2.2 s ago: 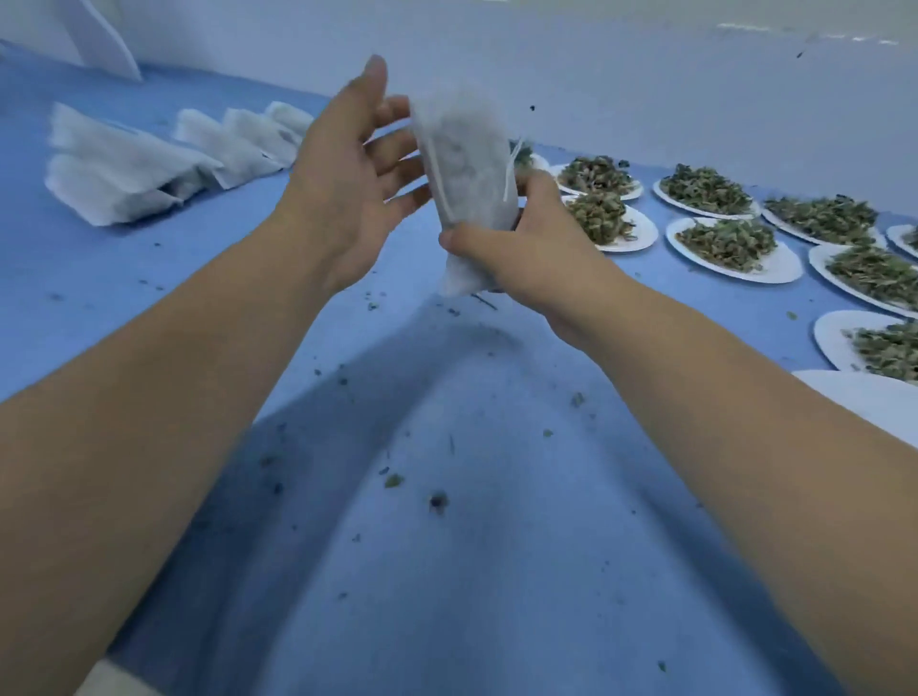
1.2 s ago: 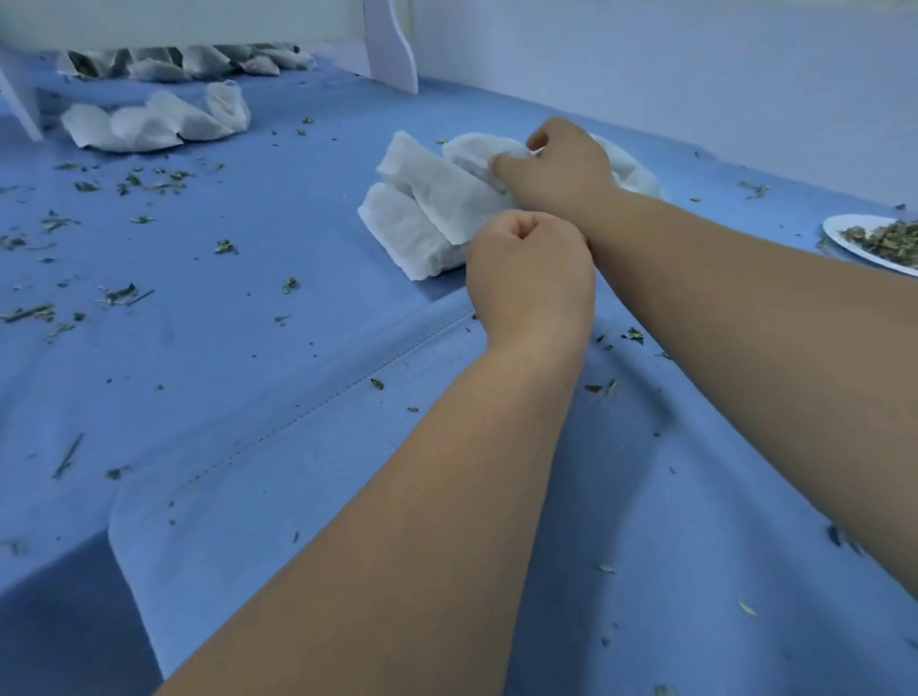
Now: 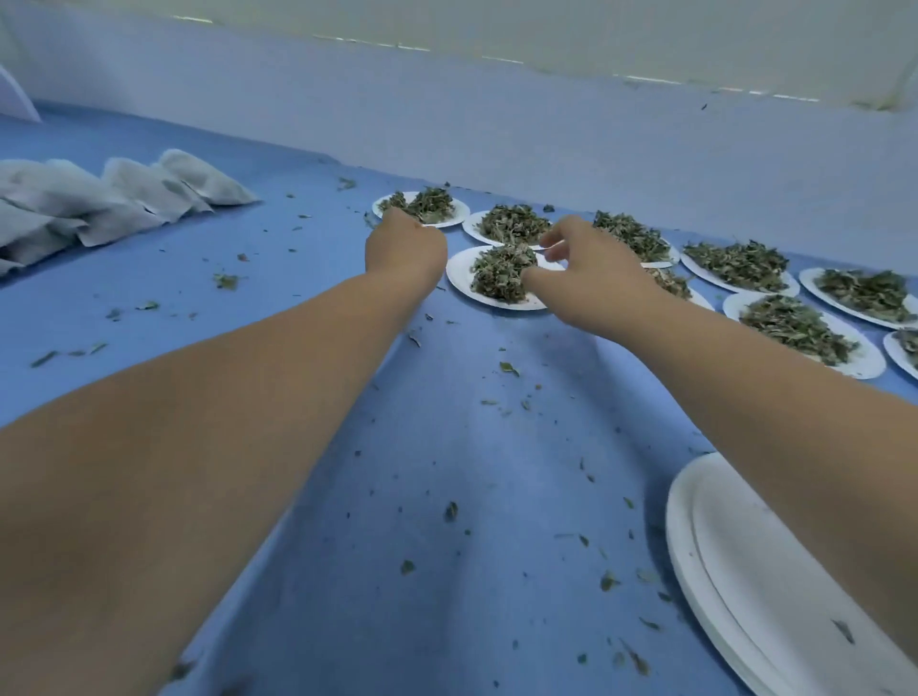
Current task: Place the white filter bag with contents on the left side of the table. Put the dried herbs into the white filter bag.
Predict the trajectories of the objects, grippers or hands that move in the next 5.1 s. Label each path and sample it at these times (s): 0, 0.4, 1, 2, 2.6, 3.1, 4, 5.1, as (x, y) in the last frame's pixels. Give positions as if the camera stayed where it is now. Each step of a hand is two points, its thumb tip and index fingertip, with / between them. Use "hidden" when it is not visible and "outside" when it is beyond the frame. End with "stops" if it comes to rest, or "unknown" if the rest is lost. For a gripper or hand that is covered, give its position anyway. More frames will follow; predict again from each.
white paper plate: (422, 212) (422, 212) (409, 218) (524, 342) (838, 568) (826, 566) (809, 590) (809, 590)
bunch of dried herbs: (422, 205) (422, 205) (401, 212) (518, 333) (833, 552) (822, 547) (778, 557) (778, 557)
left hand: (413, 240)/(418, 235) (385, 230)/(385, 218) (340, 196)/(351, 201) (411, 363)/(420, 307) (730, 517)/(723, 451) (729, 468)/(770, 498) outside outside
right hand: (527, 267)/(537, 243) (451, 228)/(434, 220) (439, 227)/(425, 229) (593, 480)/(572, 498) outside outside outside outside

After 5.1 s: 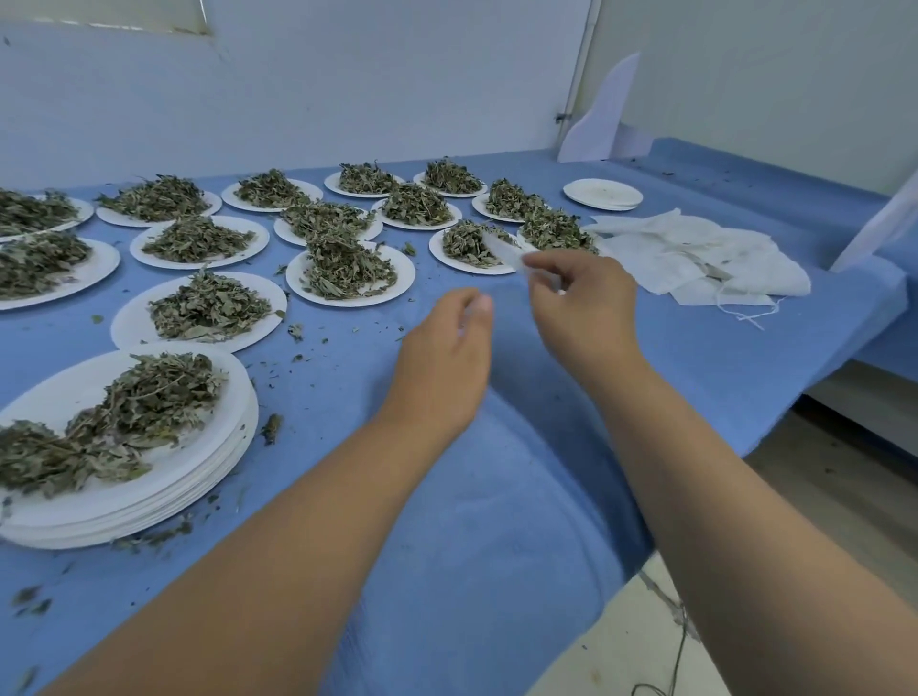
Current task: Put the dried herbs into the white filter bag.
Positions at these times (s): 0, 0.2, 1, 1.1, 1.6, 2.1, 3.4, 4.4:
bunch of dried herbs: (115, 419) (115, 419) (115, 419) (115, 419) hidden hidden (97, 435) (107, 378)
white drawstring filter bag: (511, 253) (362, 261) outside outside outside outside outside outside
left hand: (481, 295)/(482, 298) (301, 205)/(394, 238) outside outside outside outside outside outside
right hand: (545, 277)/(524, 264) (437, 312)/(388, 302) outside outside outside outside (26, 473)/(17, 442) (8, 395)/(29, 385)

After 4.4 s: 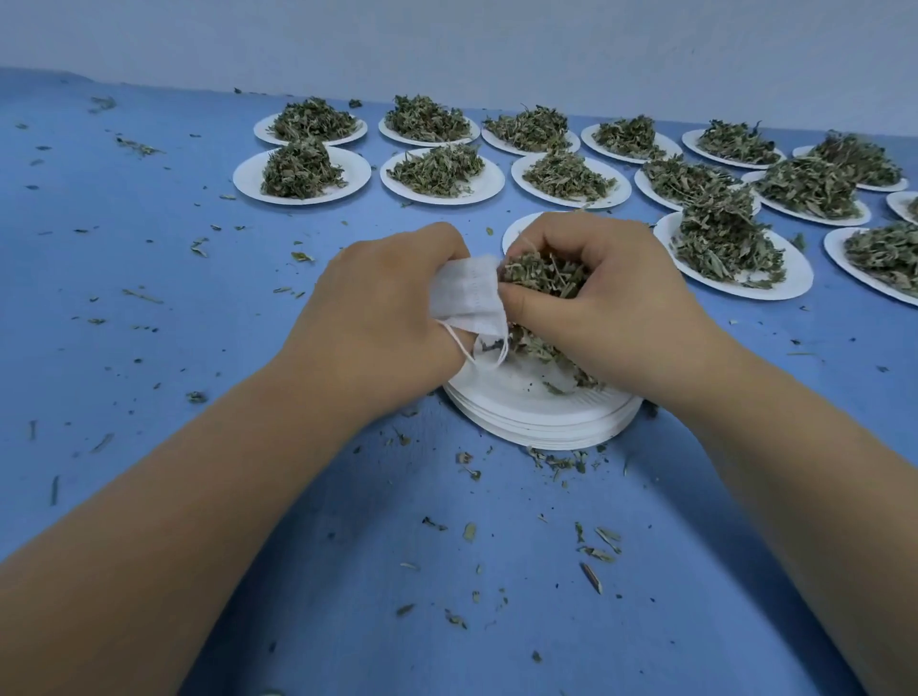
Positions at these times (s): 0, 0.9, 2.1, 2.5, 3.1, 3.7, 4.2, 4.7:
bunch of dried herbs: (545, 294) (539, 334) (541, 327) (530, 344) (569, 337) (560, 349) (577, 364) (573, 326)
white drawstring filter bag: (466, 296) (484, 321) (491, 304) (491, 329) (529, 322) (517, 326) (531, 351) (522, 270)
left hand: (457, 320)/(460, 280) (465, 326)/(473, 300) (471, 322)/(465, 305) (483, 321)/(478, 298) (508, 311)/(536, 283) (506, 313)/(513, 282) (512, 321)/(558, 287) (524, 300)/(577, 195)
right hand: (493, 285)/(508, 281) (500, 301)/(502, 295) (531, 315)/(521, 274) (513, 327)/(509, 316) (545, 305)/(579, 276) (526, 311)/(540, 290) (528, 322)/(524, 264) (548, 272)/(546, 211)

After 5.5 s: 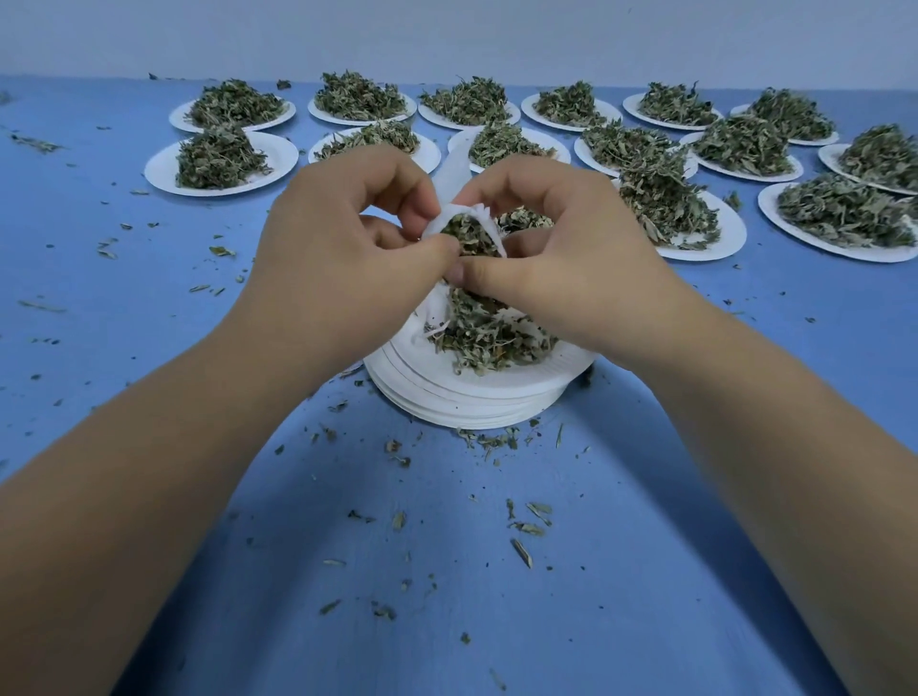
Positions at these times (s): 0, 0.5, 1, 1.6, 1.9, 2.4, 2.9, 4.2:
bunch of dried herbs: (485, 309) (469, 283) (481, 345) stops
white drawstring filter bag: (459, 222) (448, 233) (464, 226) (453, 202) (444, 174) (448, 239) (432, 245) (429, 241)
left hand: (452, 240)/(439, 218) (433, 229)/(411, 236) (463, 243)/(440, 257) (438, 223)/(426, 231) (471, 235)/(448, 246) (413, 242)/(420, 244) (382, 246)/(438, 148) (417, 260)/(387, 245)
right hand: (452, 265)/(458, 225) (453, 300)/(436, 195) (472, 270)/(489, 250) (461, 264)/(474, 237) (488, 239)/(513, 233) (441, 264)/(479, 256) (476, 221)/(511, 236) (421, 292)/(437, 297)

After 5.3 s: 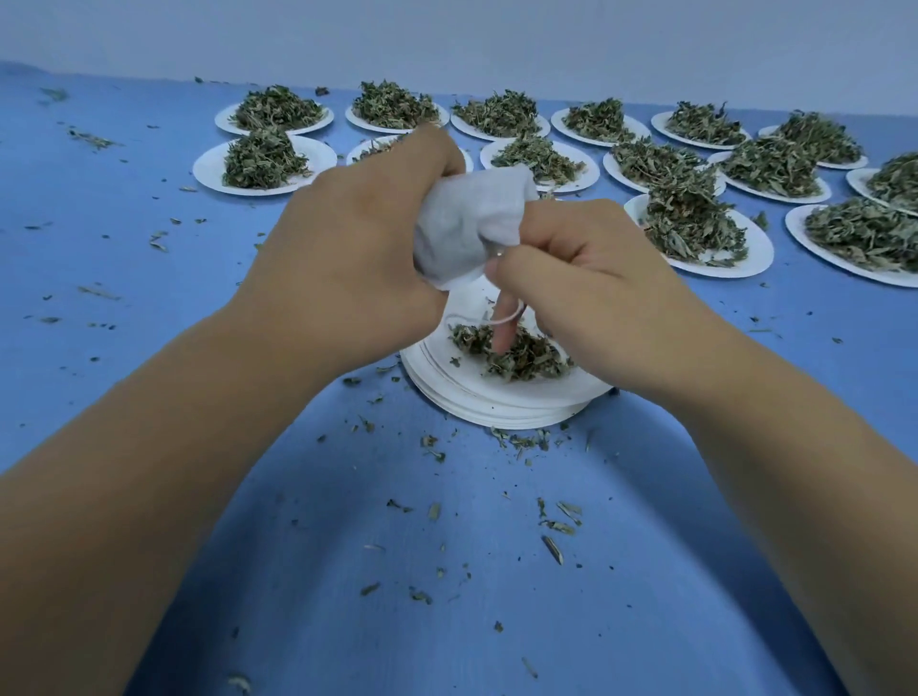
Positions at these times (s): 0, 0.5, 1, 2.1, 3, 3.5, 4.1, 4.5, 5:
bunch of dried herbs: (512, 352) (512, 352) (468, 367) (529, 371) (657, 123) (562, 145) (481, 170) (463, 178) (438, 197)
white drawstring filter bag: (468, 224) (449, 232) (432, 240) (396, 243) (401, 206) (408, 224) (427, 236) (431, 240) (420, 235)
right hand: (504, 269)/(516, 295) (521, 258)/(491, 248) (442, 396)/(452, 345) (459, 328)/(533, 394) (666, 18)/(698, 56) (577, 43)/(599, 77) (500, 84)/(464, 100) (466, 105)/(424, 79) (447, 156)/(398, 150)

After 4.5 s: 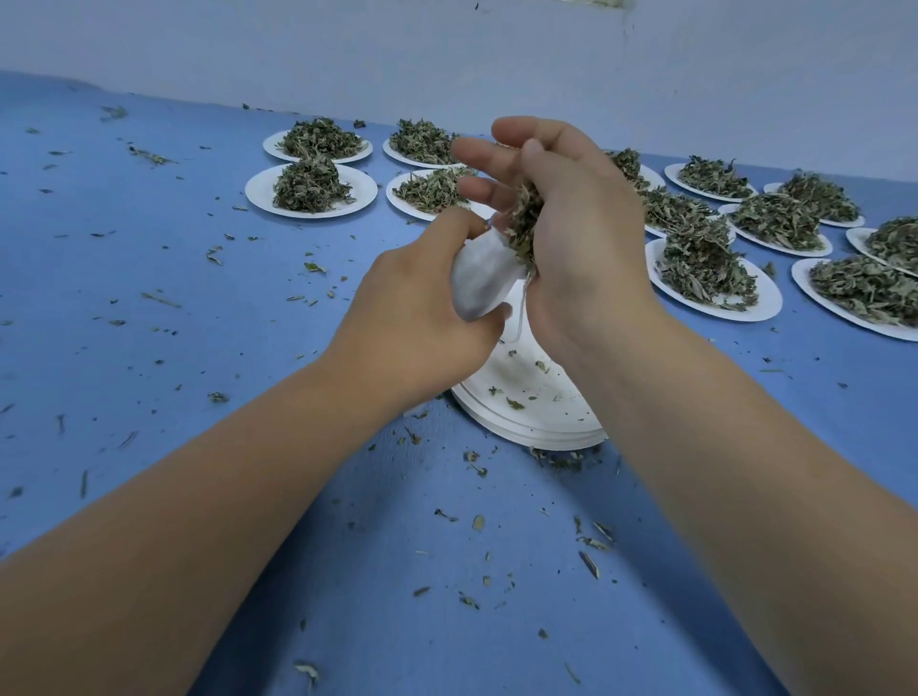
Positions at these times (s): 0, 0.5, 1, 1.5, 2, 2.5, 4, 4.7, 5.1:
bunch of dried herbs: (525, 222) (502, 237) (522, 293) (538, 293) (580, 256) (544, 293) (540, 313) (516, 327) hidden
white drawstring filter bag: (485, 273) (480, 269) (485, 286) (494, 294) (500, 308) (487, 305) (492, 326) (496, 337) (520, 342)
left hand: (507, 298)/(492, 248) (501, 286)/(488, 278) (482, 287)/(482, 270) (496, 307)/(502, 243) (522, 330)/(520, 246) (522, 322)/(513, 241) (513, 329)/(530, 303) (496, 343)/(539, 282) (498, 336)/(581, 232)
right hand: (528, 159)/(497, 137) (507, 201)/(468, 194) (517, 255)/(524, 266) (538, 299)/(543, 276) (598, 260)/(613, 245) (566, 308)/(572, 283) (531, 326)/(520, 318) (519, 329)/(505, 320) (497, 329)/(508, 314)

